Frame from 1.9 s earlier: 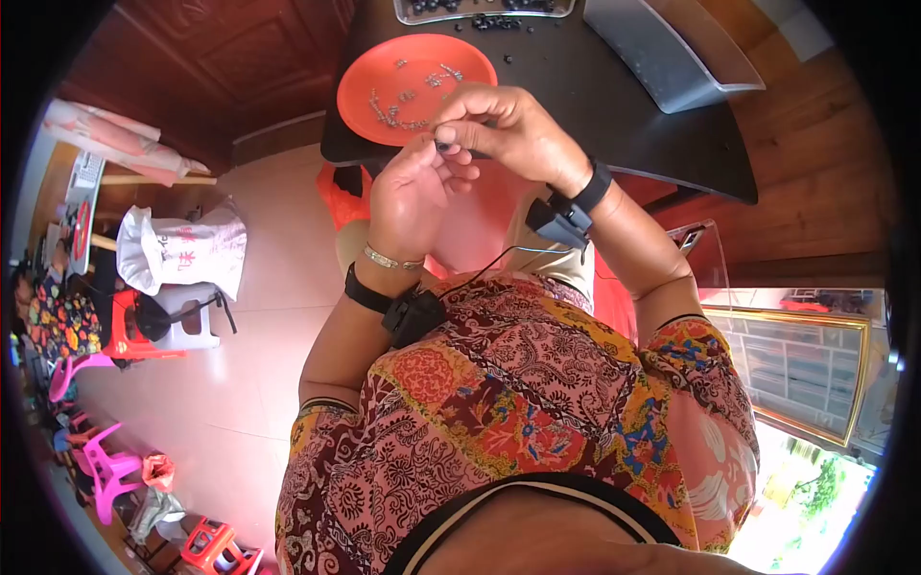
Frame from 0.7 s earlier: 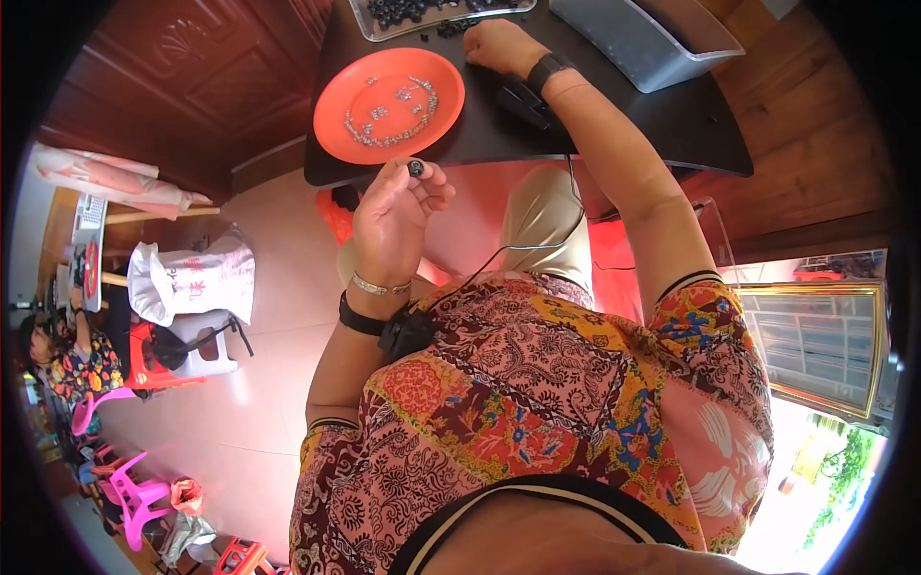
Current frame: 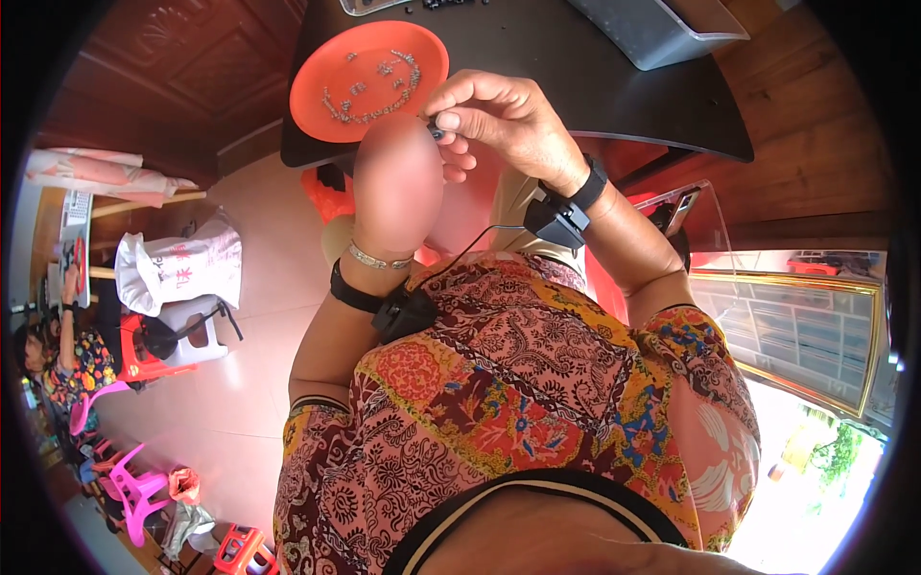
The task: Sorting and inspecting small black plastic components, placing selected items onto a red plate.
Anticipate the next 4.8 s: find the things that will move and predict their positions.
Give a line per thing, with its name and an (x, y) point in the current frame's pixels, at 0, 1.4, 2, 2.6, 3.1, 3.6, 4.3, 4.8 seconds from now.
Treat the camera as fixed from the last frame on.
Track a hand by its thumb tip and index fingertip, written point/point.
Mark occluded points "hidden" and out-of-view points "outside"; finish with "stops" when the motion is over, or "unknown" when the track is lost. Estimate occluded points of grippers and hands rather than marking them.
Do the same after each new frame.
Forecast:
black round plastic housing: (435, 129) (439, 144) (443, 149) (448, 151) (438, 159) hidden hidden hidden
small black plastic cap: (433, 121) (444, 135) (448, 142) (453, 149) hidden hidden hidden hidden
left hand: (410, 129)/(442, 126) (420, 139)/(450, 144) (423, 144)/(446, 145) (430, 144)/(465, 138) (421, 152)/(441, 160) (405, 147)/(440, 150) (549, 336)/(508, 337) (626, 359)/(609, 350)
right hand: (448, 121)/(429, 114) (456, 147)/(442, 130) (454, 164)/(450, 124) (449, 167)/(450, 133) (439, 168)/(442, 145) outside outside (435, 6)/outside

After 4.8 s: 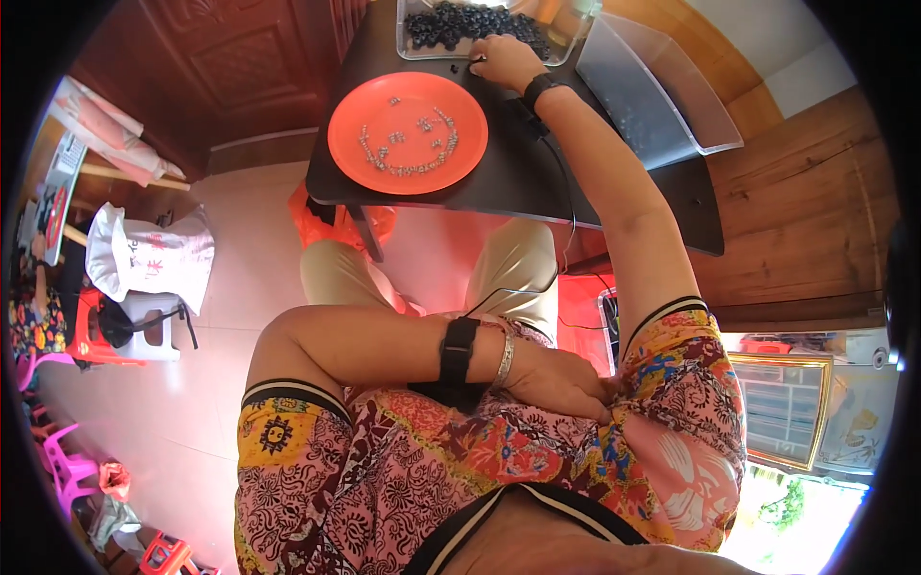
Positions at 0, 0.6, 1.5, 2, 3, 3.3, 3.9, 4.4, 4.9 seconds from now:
black round plastic housing: hidden hidden (482, 202) (473, 210) (442, 226) (393, 214) (389, 210) (410, 208) (430, 207)
left hand: (604, 422)/(584, 414) (558, 287)/(525, 319) (465, 191)/(488, 201) (455, 202)/(479, 207) (426, 217)/(445, 224) (378, 212)/(401, 218) (371, 208)/(397, 212) (412, 202)/(439, 202) (414, 204)/(435, 214)
right hand: (473, 65)/(475, 55) (484, 76)/(481, 66) (488, 215)/(490, 190) (475, 226)/(478, 200) (451, 236)/(451, 220) (428, 128)/(424, 116) (418, 123)/(415, 115) (435, 207)/(435, 203) (506, 139)/(505, 128)

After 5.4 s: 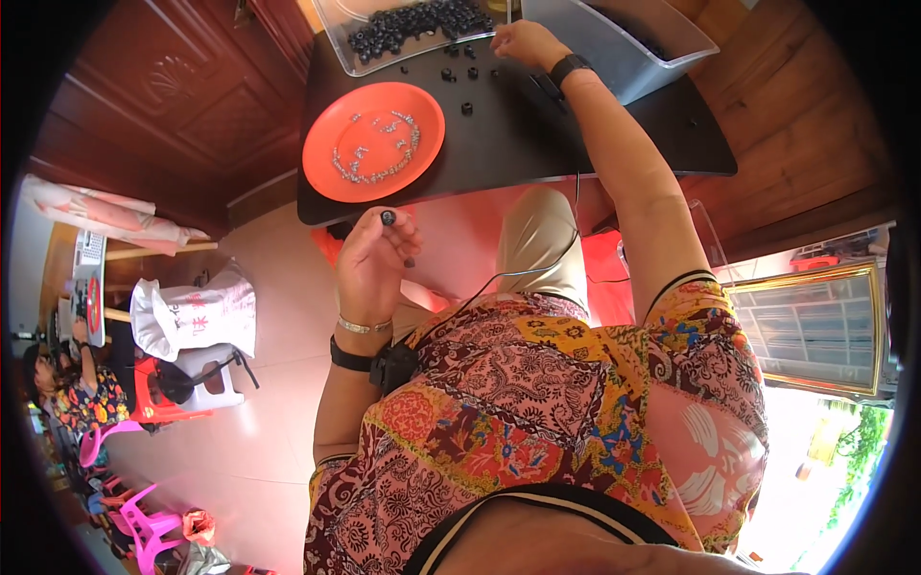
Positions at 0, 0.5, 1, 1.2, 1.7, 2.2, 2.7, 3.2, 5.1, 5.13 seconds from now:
black round plastic housing: (387, 217) (393, 211) (408, 190) (417, 178) (422, 188) (428, 197) (429, 197) (432, 199) hidden hidden
small black plastic cap: hidden hidden (458, 101) (445, 130) (436, 159) (427, 188) (431, 191) (435, 193) hidden hidden
left hand: (372, 217)/(395, 220) (379, 210)/(402, 216) (386, 191)/(414, 196) (393, 180)/(423, 180) (406, 190)/(436, 176) (409, 192)/(439, 189) (409, 194)/(435, 187) (414, 199)/(439, 194) (416, 204)/(442, 206) (416, 206)/(441, 208)
right hand: (497, 52)/(495, 45) (489, 69)/(489, 64) (466, 89)/(449, 97) (454, 125)/(440, 126) (422, 191)/(422, 180) (441, 191)/(426, 182) (434, 207)/(425, 182) (435, 209)/(433, 181) (486, 51)/(488, 39) (480, 65)/(480, 52)

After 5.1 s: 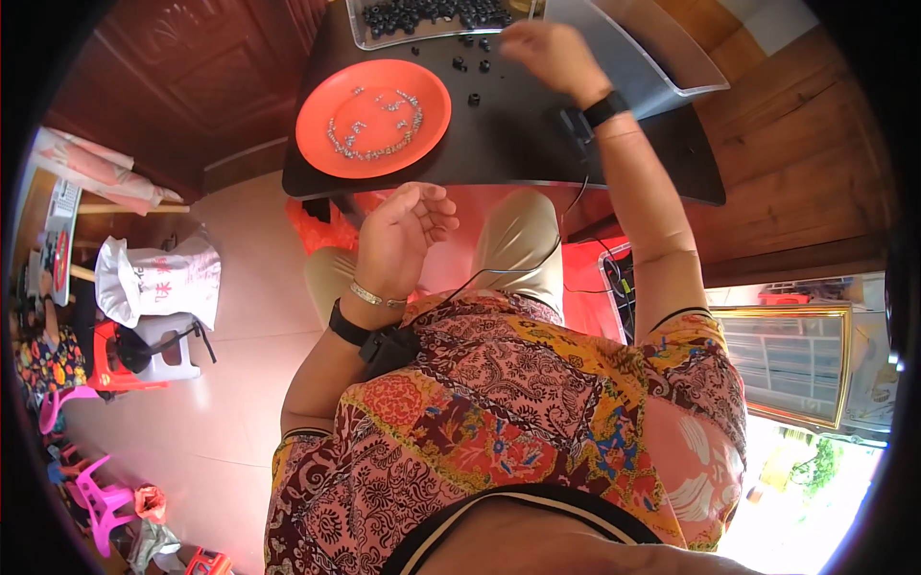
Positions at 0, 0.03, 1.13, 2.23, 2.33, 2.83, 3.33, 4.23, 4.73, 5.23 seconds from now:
black round plastic housing: (473, 99) (473, 99) (402, 192) (361, 173) (377, 169) (407, 178) (419, 178) (402, 188) (418, 189) (428, 199)
small black plastic cap: hidden hidden hidden hidden hidden hidden hidden hidden (455, 150) (440, 187)
left hand: (411, 189)/(436, 195) (410, 190)/(435, 197) (387, 190)/(417, 185) (343, 178)/(373, 173) (356, 171)/(388, 164) (389, 174)/(418, 159) (403, 179)/(430, 172) (387, 188)/(411, 194) (399, 191)/(425, 196) (406, 196)/(431, 204)
right hand: (507, 47)/(511, 35) (497, 59)/(499, 46) (412, 198)/(396, 181) (370, 141)/(361, 136) (383, 154)/(372, 150) (416, 182)/(410, 168) (426, 192)/(423, 174) (473, 65)/(480, 60) (464, 146)/(444, 145) (451, 192)/(431, 180)

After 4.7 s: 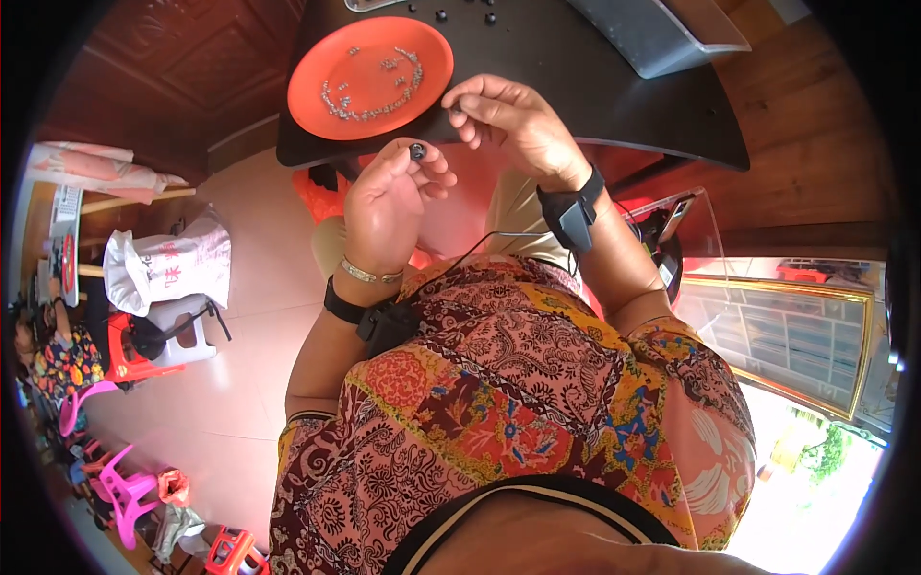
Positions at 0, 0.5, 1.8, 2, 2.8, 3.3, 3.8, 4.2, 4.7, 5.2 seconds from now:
black round plastic housing: (417, 149) (428, 160) (438, 161) stops
small black plastic cap: (456, 106) (442, 146) (454, 140) (446, 149) (444, 156) (443, 156) (440, 150) (440, 148) (441, 157) (439, 161)
left hand: (398, 152)/(426, 156) (406, 158)/(433, 165) (416, 157)/(449, 162) (416, 157)/(451, 160) (420, 160)/(453, 159) (420, 158)/(451, 158) stops
right hand: (466, 101)/(445, 102) (454, 152)/(432, 139) (467, 144)/(457, 137) (461, 151)/(447, 144) (457, 158)/(437, 148) (452, 161)/(437, 146) (449, 159)/(437, 146) (440, 176)/(439, 142) (439, 179)/(442, 149) (446, 166)/(444, 156)

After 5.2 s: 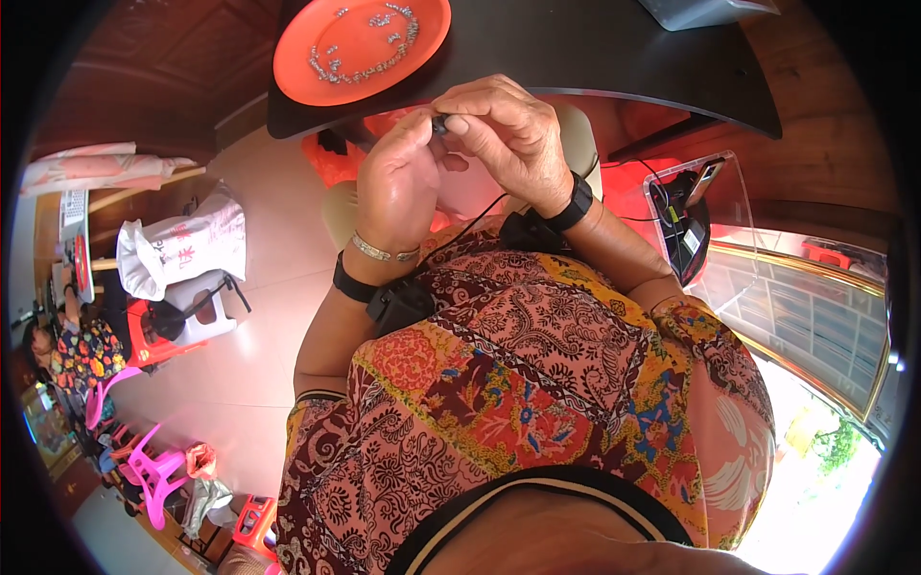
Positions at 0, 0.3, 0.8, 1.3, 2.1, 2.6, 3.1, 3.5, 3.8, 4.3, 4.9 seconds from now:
black round plastic housing: (439, 125) (440, 127) (436, 129) (435, 129) outside outside outside hidden hidden hidden hidden
small black plastic cap: (442, 119) (443, 122) (438, 123) hidden hidden outside hidden hidden hidden hidden hidden
black round plastic housing: hidden hidden hidden hidden outside outside outside outside outside (448, 7) (414, 88)
left hand: (416, 118)/(452, 111) (415, 120)/(448, 121) (417, 123)/(451, 124) (415, 120)/(449, 121) (385, 123)/(419, 126) (400, 121)/(433, 131) (401, 121)/(432, 129) (395, 122)/(427, 128) (385, 127)/(418, 132) (374, 98)/(414, 95) (390, 92)/(425, 79)
right hand: (450, 125)/(446, 114) (435, 147)/(447, 112) (438, 144)/(443, 114) (438, 142)/(441, 120) outside outside outside unknown

